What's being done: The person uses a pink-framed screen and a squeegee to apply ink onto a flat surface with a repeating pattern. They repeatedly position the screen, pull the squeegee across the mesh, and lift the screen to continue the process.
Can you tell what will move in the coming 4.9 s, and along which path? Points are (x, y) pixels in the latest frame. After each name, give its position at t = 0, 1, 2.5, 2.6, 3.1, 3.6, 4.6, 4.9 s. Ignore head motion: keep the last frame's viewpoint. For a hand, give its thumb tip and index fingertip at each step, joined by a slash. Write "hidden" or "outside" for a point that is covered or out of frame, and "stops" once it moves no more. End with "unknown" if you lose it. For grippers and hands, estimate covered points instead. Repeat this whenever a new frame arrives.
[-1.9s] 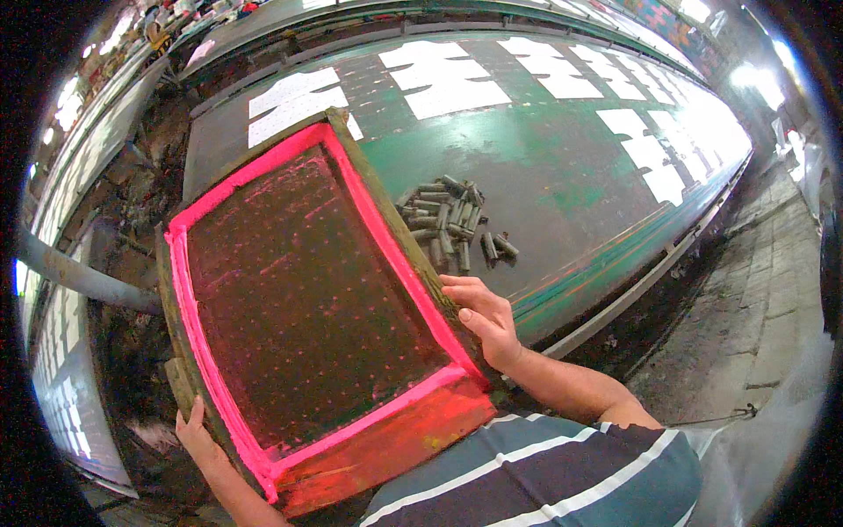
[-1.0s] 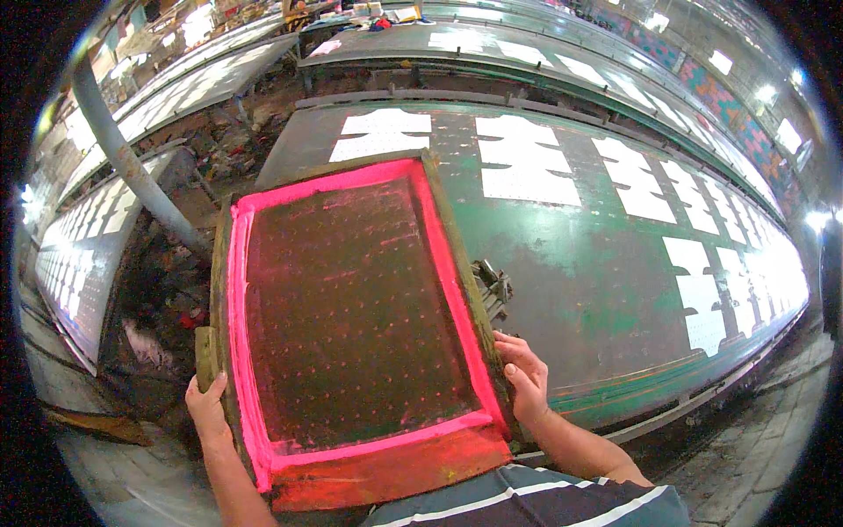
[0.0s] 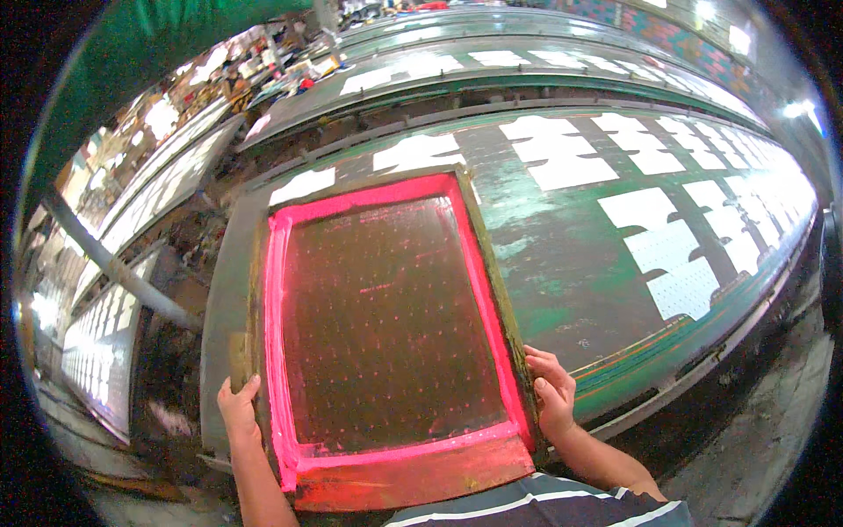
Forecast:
pink-edged wooden printing screen: (389, 332) (494, 321) (655, 239) (666, 238) (694, 240) (672, 253) (687, 252) (684, 253)
ink-stained red squeegee: (415, 474) (518, 450) (706, 324) (713, 317) (732, 308) (729, 309) stops
left hand: (253, 376)/(244, 365) (319, 339)/(312, 329) (555, 282)/(534, 274) (580, 280)/(561, 274) (637, 276)/(624, 271) (639, 276)/(629, 272) (632, 256)/(615, 259) (621, 231)/(604, 231)
right hand: (536, 382)/(526, 359) (609, 366)/(603, 344) (716, 257)/(706, 243) (720, 253)/(712, 239) (739, 254)/(729, 244) (738, 285)/(737, 266) (731, 305)/(721, 303) (731, 311)/(721, 304)

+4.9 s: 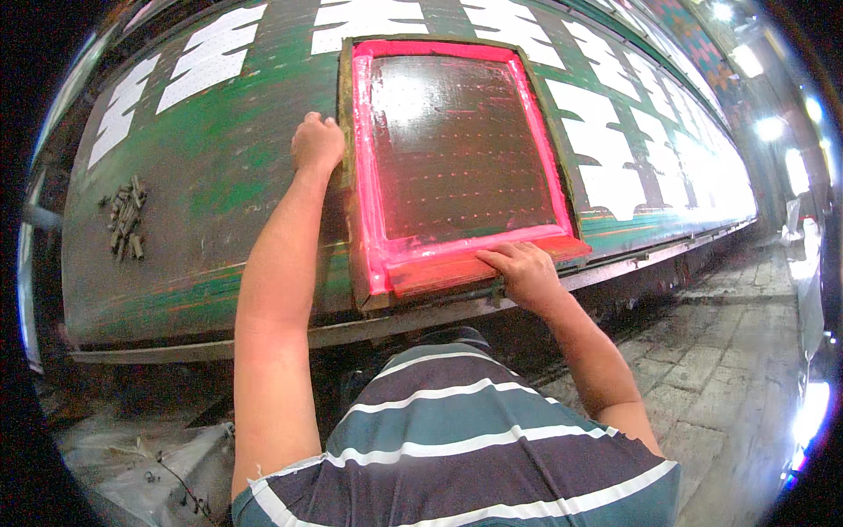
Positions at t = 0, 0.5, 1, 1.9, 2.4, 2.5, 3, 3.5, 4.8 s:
pink-edged wooden printing screen: (458, 161) (454, 160) (446, 151) (447, 154) (449, 157) (453, 163) (449, 164) (465, 155) (545, 142)
ink-stained red squeegee: (487, 265) (468, 181) (445, 74) (447, 73) (482, 190) (488, 217) (496, 270) (474, 270) (566, 252)
left hand: (331, 118)/(316, 117) (325, 129)/(309, 122) (320, 140)/(301, 130) (317, 138)/(305, 135) (318, 126)/(315, 133) (319, 125)/(316, 134) (311, 122)/(304, 133) (289, 132)/(280, 146) (386, 86)/(399, 111)
right hand: (504, 271)/(483, 254) (476, 190)/(460, 173) (453, 81)/(437, 71) (456, 76)/(443, 73) (490, 194)/(472, 184) (494, 222)/(477, 211) (476, 298)/(485, 268) (562, 226)/(567, 206) (614, 192)/(613, 174)

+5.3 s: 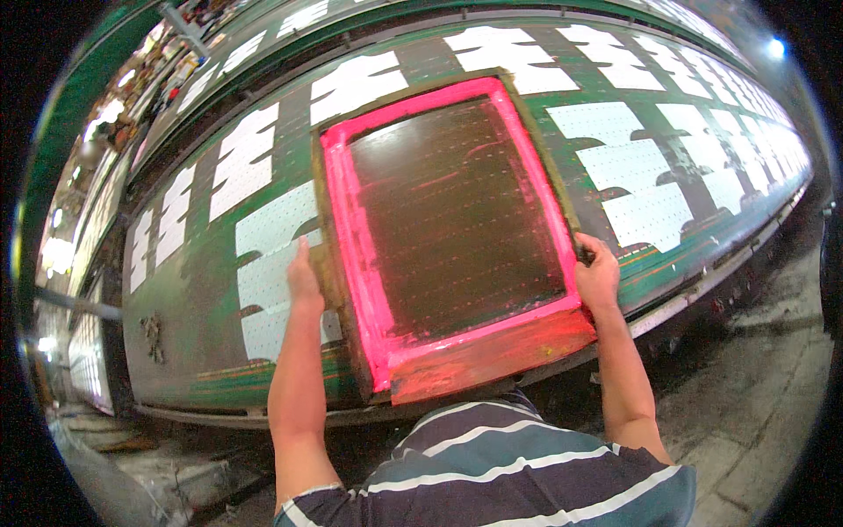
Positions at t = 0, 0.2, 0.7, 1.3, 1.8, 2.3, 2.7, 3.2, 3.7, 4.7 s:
ink-stained red squeegee: (498, 357) (505, 353) (501, 352) (506, 326) (507, 336) (458, 210) (427, 131) (431, 119) (471, 222) (512, 347)
left hand: (301, 239)/(324, 247) (312, 234)/(332, 244) (326, 234)/(341, 245) (348, 274)/(345, 270) (341, 273)/(342, 269) (338, 286)/(341, 280) (338, 296)/(334, 292) (342, 295)/(336, 292) (348, 280)/(337, 277) (349, 275)/(338, 277)
right hand: (581, 262)/(578, 236) (589, 259)/(587, 234) (548, 343)/(537, 325) (521, 334)/(497, 325) (516, 346)/(487, 329) (464, 212)/(444, 202) (430, 136)/(419, 133) (438, 126)/(425, 122) (479, 221)/(460, 219) (534, 354)/(531, 327)

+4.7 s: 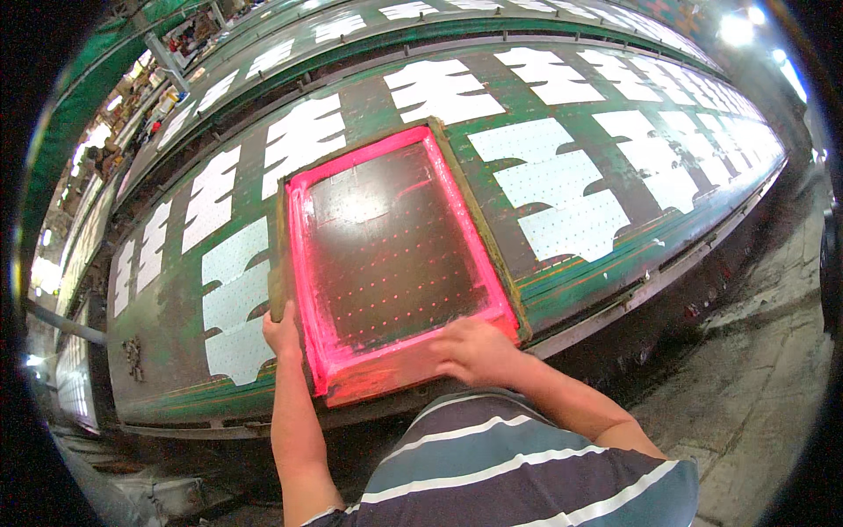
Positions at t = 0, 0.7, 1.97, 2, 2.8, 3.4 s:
pink-edged wooden printing screen: (395, 257) (389, 257) (508, 201) (517, 200) (548, 200) (561, 197)
ink-stained red squeegee: (421, 362) (425, 368) (561, 306) (570, 305) (604, 287) (607, 265)
left hand: (289, 301)/(282, 303) (291, 305)/(288, 310) (393, 256)/(381, 258) (405, 255)/(393, 257) (474, 239)/(462, 245) (480, 228)/(464, 233)
right hand: (443, 369)/(438, 342) (506, 291)/(500, 262) (591, 227)/(597, 209) (597, 227)/(603, 209) (636, 253)/(631, 226) (616, 273)/(600, 264)

